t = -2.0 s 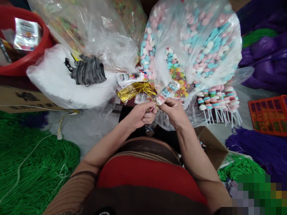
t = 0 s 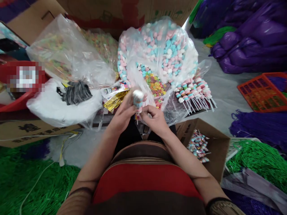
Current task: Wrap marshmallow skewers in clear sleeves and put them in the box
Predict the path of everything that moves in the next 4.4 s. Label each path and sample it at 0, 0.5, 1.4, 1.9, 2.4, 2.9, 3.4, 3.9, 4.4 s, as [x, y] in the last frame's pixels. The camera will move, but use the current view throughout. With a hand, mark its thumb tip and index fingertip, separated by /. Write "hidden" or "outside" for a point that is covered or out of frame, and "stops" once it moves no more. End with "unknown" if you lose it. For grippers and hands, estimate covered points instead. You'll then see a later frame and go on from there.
wrapped marshmallow skewer: [139, 102] [128, 101] [147, 111] [216, 141] hidden hidden hidden hidden hidden
clear printed sleeve: hidden hidden hidden hidden hidden [140, 106] [136, 97] [134, 93] [146, 101]
left hand: [137, 106]/[140, 92] [108, 94]/[133, 117] [152, 125]/[158, 124] [147, 115]/[153, 113] [130, 107]/[132, 106] [137, 107]/[134, 104] [131, 100]/[132, 104] [130, 99]/[131, 102] [145, 105]/[145, 97]
right hand: [140, 112]/[141, 114] [137, 114]/[135, 118] [151, 112]/[153, 115] [217, 129]/[220, 133] [177, 103]/[174, 102] [152, 105]/[147, 104] [144, 106]/[142, 106] [142, 97]/[141, 96] [145, 102]/[148, 104]

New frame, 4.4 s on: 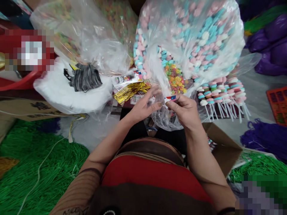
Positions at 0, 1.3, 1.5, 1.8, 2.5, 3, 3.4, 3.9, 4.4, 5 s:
clear printed sleeve: [164, 99] [170, 106] [169, 104] [164, 100] [162, 103] [162, 106] [169, 112] [170, 114] [161, 117] [163, 108]
pink, green and blue marshmallow skewer: hidden hidden hidden [226, 91] [200, 109] [192, 110] [225, 89] [194, 95] [162, 112] [204, 115]
left hand: [163, 104]/[163, 93] [162, 101]/[152, 112] [158, 100]/[154, 108] [155, 99]/[155, 102] [149, 101]/[150, 104] [149, 105]/[151, 108] [161, 110]/[156, 115] [162, 113]/[160, 116] [163, 116]/[162, 116] [154, 109]/[153, 109]
right hand: [164, 101]/[166, 103] [205, 99]/[194, 105] [219, 100]/[214, 100] [218, 106]/[217, 104] [217, 116]/[216, 117] [212, 118]/[212, 120] [217, 115]/[208, 115] [204, 116]/[197, 118] [176, 128]/[173, 129] [218, 130]/[211, 128]

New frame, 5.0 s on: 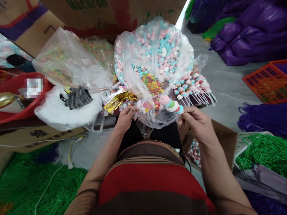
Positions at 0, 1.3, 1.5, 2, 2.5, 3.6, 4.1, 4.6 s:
clear printed sleeve: [143, 107] [150, 116] [150, 117] [145, 104] [141, 98] [135, 103] [140, 101] [139, 101]
pink, green and blue marshmallow skewer: [171, 105] [164, 118] [162, 119] [154, 113] [147, 108] [139, 106] [141, 103] [140, 102]
left hand: [135, 109]/[137, 110] [145, 114]/[145, 116] [142, 110]/[146, 112] [128, 111]/[142, 96] [150, 108]/[148, 105] [148, 96]/[144, 105] [156, 107]/[153, 104] [150, 104]/[150, 103]
right hand: [182, 113]/[181, 113] [181, 119]/[178, 120] [178, 121]/[177, 124] [167, 120]/[164, 124] [157, 121]/[153, 123] [157, 118]/[154, 123] [155, 118]/[152, 124] [151, 119]/[149, 119]

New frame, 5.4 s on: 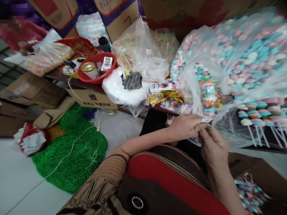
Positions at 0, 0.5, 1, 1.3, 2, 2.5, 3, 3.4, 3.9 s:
clear printed sleeve: [209, 99] [198, 97] [208, 104] [232, 113] [184, 91] [156, 83] stops
pink, green and blue marshmallow skewer: [209, 100] [198, 99] [208, 106] [232, 113] [184, 91] [156, 84] stops
left hand: [211, 125]/[196, 129] [214, 114]/[214, 107] [215, 125]/[209, 133] [217, 130]/[207, 133] [176, 100]/[175, 104] [155, 89]/[158, 96] stops
right hand: [199, 128]/[196, 126] [193, 128]/[188, 126] [220, 129]/[213, 121] [210, 116]/[208, 116] [182, 95]/[178, 94] [172, 94]/[170, 95] [174, 94]/[171, 93] [174, 91]/[172, 93] [177, 91]/[174, 94]

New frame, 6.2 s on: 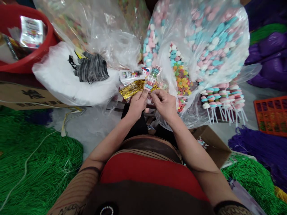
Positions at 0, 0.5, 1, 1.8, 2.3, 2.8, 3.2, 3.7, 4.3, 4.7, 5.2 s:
clear printed sleeve: [152, 79] [170, 93] [163, 80] [166, 100] [153, 119] [168, 127] [216, 139] [209, 154] hidden hidden hidden
pink, green and blue marshmallow skewer: [152, 81] [169, 93] [163, 81] [166, 100] [153, 121] [168, 129] [216, 140] [209, 154] hidden hidden hidden
gold twist tie: [149, 92] [155, 100] [152, 91] hidden hidden hidden hidden hidden hidden hidden hidden
pink and white marshmallow skewer: hidden hidden hidden hidden hidden hidden hidden hidden [236, 96] [237, 95] [254, 82]
left hand: [149, 86]/[147, 97] [156, 99]/[152, 111] [153, 92]/[151, 97] [161, 80]/[182, 92] [164, 83]/[162, 113] [175, 123]/[180, 119] [185, 131]/[188, 130] [184, 125]/[185, 122] [175, 122]/[176, 121] [171, 118]/[175, 118] [152, 97]/[147, 93]
right hand: [150, 93]/[149, 96] [154, 103]/[152, 102] [155, 93]/[152, 95] [164, 101]/[160, 102] [163, 99]/[156, 101] [174, 108]/[171, 110] [227, 134]/[215, 131] [212, 150]/[207, 152] [228, 104]/[225, 104] [226, 104]/[223, 106] [220, 105]/[220, 108]

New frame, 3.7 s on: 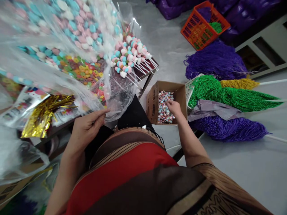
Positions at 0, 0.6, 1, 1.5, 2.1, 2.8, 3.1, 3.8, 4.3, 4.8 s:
pink and white marshmallow skewer: hidden [134, 53] [135, 51] [97, 42] [64, 85] [40, 79] [58, 74] [44, 76] [30, 79] [48, 83]
clear printed sleeve: hidden hidden hidden hidden [56, 100] [61, 99] [62, 101] [61, 109] [60, 112] [68, 114]
left hand: [105, 117]/[110, 111] [96, 121]/[104, 116] [93, 120]/[101, 115] [77, 111]/[70, 111] [49, 105]/[54, 109] [61, 108]/[61, 101] [58, 109]/[62, 111] [41, 112]/[62, 117] [40, 119]/[64, 118] [42, 118]/[65, 120]
right hand: [166, 102]/[165, 105] [136, 64]/[136, 65] [136, 64]/[138, 66] [106, 79]/[115, 79] [73, 109]/[75, 102] [54, 103]/[71, 103] [60, 95]/[74, 97] unknown

